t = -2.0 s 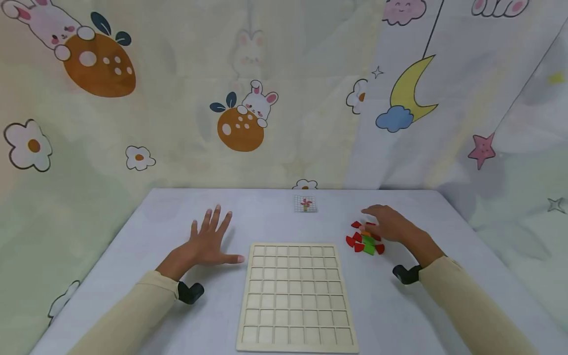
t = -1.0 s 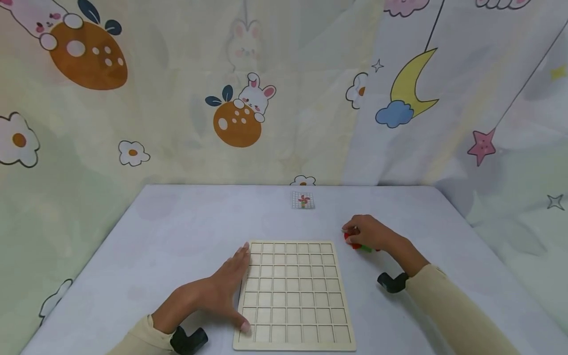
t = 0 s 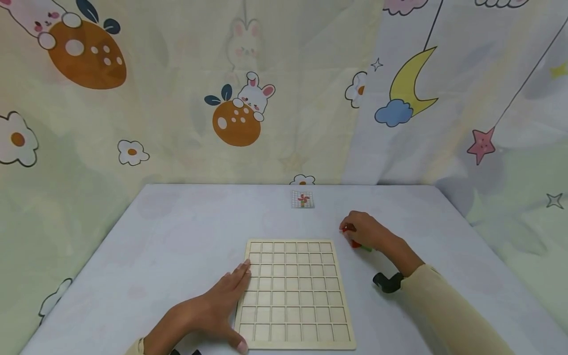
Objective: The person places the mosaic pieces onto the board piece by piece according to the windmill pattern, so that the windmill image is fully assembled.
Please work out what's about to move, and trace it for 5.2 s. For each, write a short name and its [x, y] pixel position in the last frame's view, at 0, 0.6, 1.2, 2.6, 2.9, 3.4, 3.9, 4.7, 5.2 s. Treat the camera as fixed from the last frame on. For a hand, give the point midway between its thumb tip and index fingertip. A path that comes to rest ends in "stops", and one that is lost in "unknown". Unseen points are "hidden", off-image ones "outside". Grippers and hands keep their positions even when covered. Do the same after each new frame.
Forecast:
red quarter-circle mosaic piece: [344, 229] [336, 226] [319, 230] [292, 253] stops
right hand: [346, 232] [335, 228] [319, 230] [293, 252] [293, 251] [292, 252] [303, 245] [343, 242] [358, 235]

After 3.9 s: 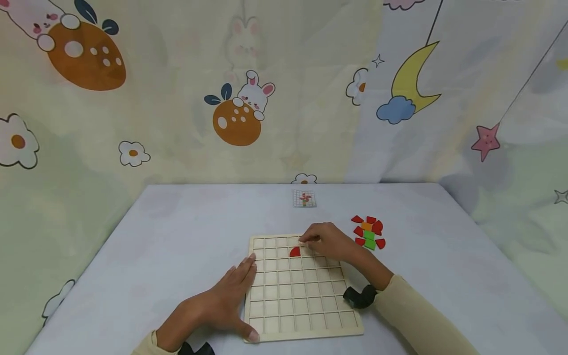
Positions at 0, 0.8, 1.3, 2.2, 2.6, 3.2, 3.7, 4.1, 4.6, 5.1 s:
red quarter-circle mosaic piece: [359, 232] [359, 232] [359, 232] [358, 230] [358, 229] [354, 227] [341, 230] [327, 235] [307, 248] [294, 258]
right hand: [305, 244] [346, 241] [361, 234] [357, 232] [361, 226] [356, 226] [343, 228] [329, 233] [307, 246] [294, 257]

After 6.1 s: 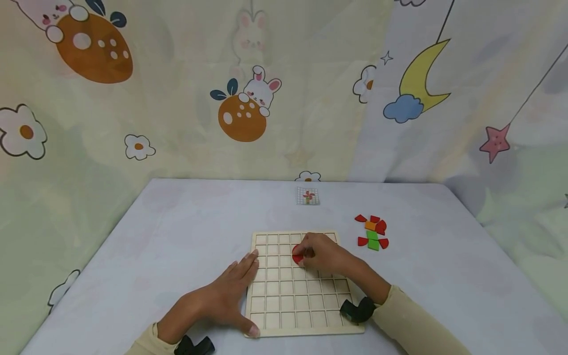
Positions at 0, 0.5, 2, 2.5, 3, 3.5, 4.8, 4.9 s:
red quarter-circle mosaic piece: [362, 242] [362, 242] [362, 242] [362, 242] [361, 239] [359, 237] [350, 229] [346, 230]
right hand: [298, 262] [298, 262] [346, 244] [365, 241] [362, 242] [360, 240] [352, 231] [348, 231]

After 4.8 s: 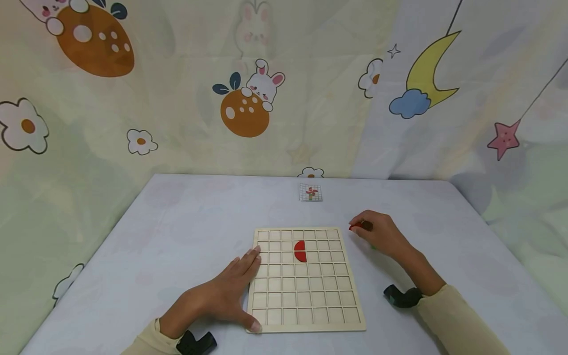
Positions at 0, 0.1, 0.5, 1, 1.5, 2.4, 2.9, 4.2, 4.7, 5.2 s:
red quarter-circle mosaic piece: [353, 227] [350, 228] [338, 234] [321, 250] [312, 258] stops
right hand: [355, 229] [352, 229] [338, 235] [323, 250] [312, 260] [313, 255] [333, 235] [364, 214] [363, 219] [363, 220]

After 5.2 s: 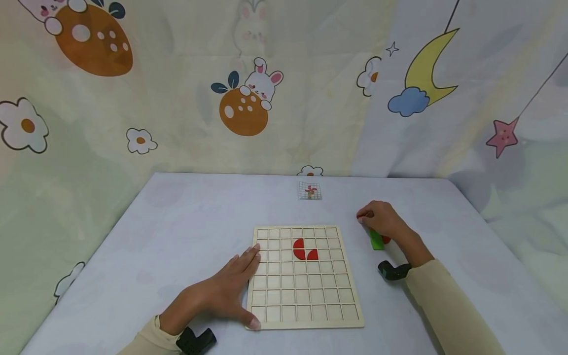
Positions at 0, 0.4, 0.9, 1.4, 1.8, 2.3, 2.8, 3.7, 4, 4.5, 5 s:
red quarter-circle mosaic piece: [361, 216] [363, 217] [360, 219] [351, 224] [341, 233] [330, 247] [325, 256] stops
right hand: [362, 218] [364, 215] [361, 216] [352, 223] [341, 230] [328, 244] [322, 252] [322, 249] [329, 245] [358, 238] [378, 225]

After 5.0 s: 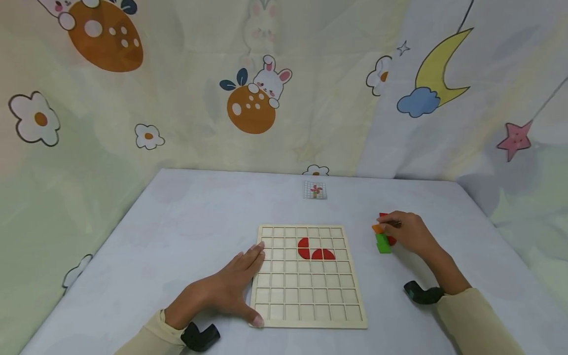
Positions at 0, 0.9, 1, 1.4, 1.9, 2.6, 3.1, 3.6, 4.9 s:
red quarter-circle mosaic piece: hidden [388, 225] [388, 225] [387, 226] [387, 225] [371, 223] [347, 230] [320, 241] [290, 264]
right hand: [385, 226] [389, 227] [388, 227] [387, 227] [393, 224] [375, 223] [350, 230] [321, 241] [292, 265]

